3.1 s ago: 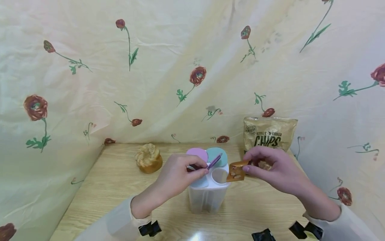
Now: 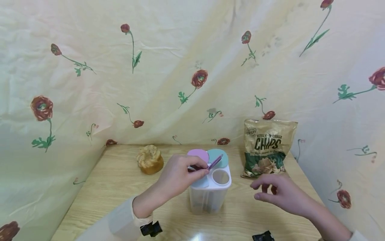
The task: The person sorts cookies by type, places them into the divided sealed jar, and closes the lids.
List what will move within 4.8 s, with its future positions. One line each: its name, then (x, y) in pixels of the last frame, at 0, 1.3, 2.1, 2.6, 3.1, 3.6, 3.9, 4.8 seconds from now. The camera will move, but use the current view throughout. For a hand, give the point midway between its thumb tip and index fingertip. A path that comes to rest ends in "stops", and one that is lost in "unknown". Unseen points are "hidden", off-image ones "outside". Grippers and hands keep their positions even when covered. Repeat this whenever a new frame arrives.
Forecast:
black wrapped cookie: (263, 237) (263, 237) (260, 234) (261, 232) (257, 208) (249, 183) (242, 169) (221, 172)
right hand: (259, 192) (270, 232) (270, 234) (270, 232) (265, 205) (259, 183) (252, 167) (233, 171)

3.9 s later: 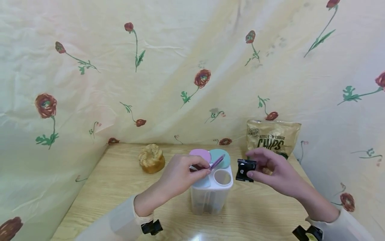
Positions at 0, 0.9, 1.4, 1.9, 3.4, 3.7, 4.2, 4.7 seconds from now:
black wrapped cookie: (245, 170) (224, 173) (222, 175) hidden hidden hidden hidden hidden
purple jar lid flap: (217, 162) (217, 163) (217, 163) (219, 163) (222, 174) (222, 177) stops
left hand: (216, 172) (216, 172) (216, 172) (217, 172) (200, 158) (200, 160) (202, 161) unknown
right hand: (254, 168) (235, 172) (234, 173) (227, 178) (238, 175) (240, 182) (233, 180) unknown

